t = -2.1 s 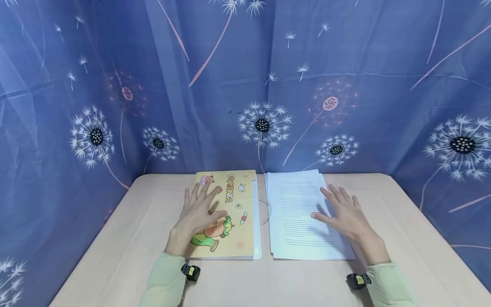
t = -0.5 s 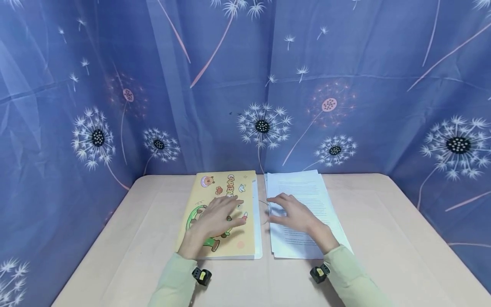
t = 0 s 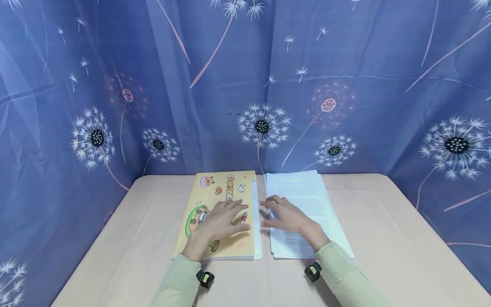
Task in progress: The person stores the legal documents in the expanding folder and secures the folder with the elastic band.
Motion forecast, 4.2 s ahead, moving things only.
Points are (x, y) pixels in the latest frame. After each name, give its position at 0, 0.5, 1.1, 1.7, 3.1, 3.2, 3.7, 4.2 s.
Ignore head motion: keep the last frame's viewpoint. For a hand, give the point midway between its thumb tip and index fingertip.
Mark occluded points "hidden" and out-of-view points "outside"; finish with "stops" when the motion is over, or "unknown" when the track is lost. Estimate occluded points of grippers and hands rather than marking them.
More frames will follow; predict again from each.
left hand: (251, 216) (254, 219) (254, 218) (260, 215) (253, 207) (248, 204) (225, 194) (212, 186)

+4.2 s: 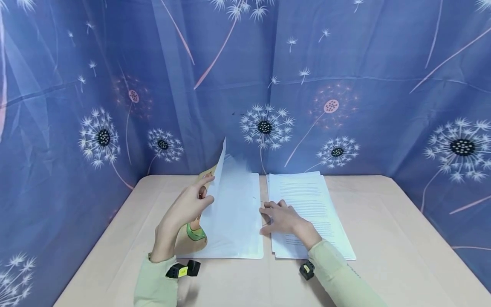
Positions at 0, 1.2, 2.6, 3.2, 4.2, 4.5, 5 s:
right hand: (262, 220) (260, 220) (290, 210) (312, 205) (330, 204) (333, 207) (333, 214)

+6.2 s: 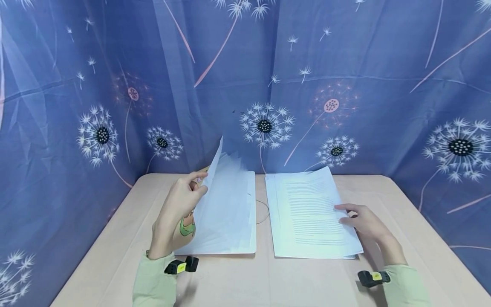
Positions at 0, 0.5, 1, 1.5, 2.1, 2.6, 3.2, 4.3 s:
sheaf of printed white documents: (311, 211) (313, 206) (314, 200) (315, 194) (314, 188) (308, 180) (301, 169) (270, 163)
right hand: (340, 214) (343, 207) (345, 202) (347, 197) (345, 192) (340, 184) (333, 173) (302, 167)

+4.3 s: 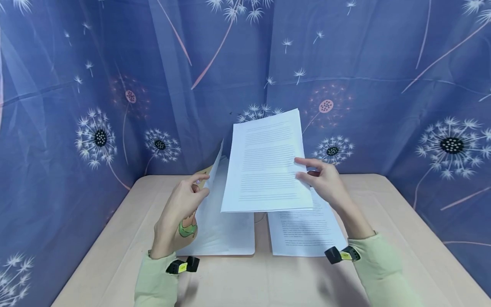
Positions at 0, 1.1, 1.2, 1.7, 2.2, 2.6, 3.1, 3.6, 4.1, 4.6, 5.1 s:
yellow cartoon expanding folder: (217, 214) (214, 229) (214, 229) (214, 230) (214, 232) (214, 233) (215, 232) stops
sheaf of printed white documents: (267, 163) (248, 178) (246, 180) (241, 183) (239, 186) (235, 188) (230, 189) (226, 192) (225, 193) (224, 192) (219, 195)
right hand: (298, 167) (278, 178) (275, 179) (267, 182) (264, 184) (259, 184) (253, 184) (243, 186) (240, 185) (237, 182) (228, 188)

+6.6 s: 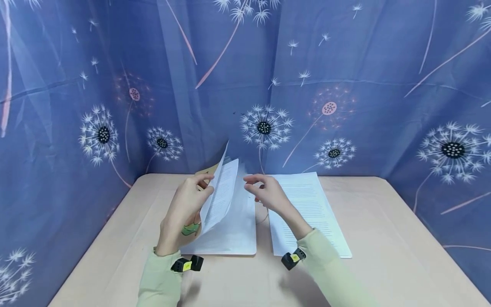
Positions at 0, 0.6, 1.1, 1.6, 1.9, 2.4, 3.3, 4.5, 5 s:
right hand: (247, 183) (267, 193) (281, 198) (289, 203) (295, 202) (304, 199) (315, 201) (329, 210) (332, 215)

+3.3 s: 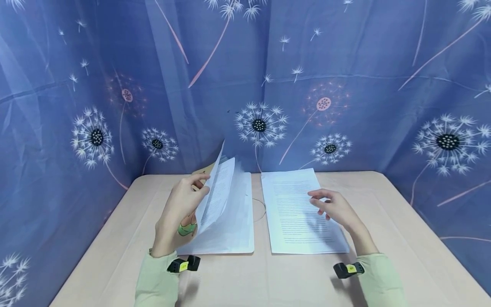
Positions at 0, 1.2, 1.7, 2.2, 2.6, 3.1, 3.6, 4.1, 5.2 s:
sheaf of printed white documents: (301, 210) (301, 210) (305, 210) (309, 212) (308, 213) (310, 212) (310, 207) (309, 198) (305, 189)
right hand: (312, 197) (326, 205) (329, 210) (331, 210) (332, 208) (332, 208) (332, 201) (336, 193) (333, 185)

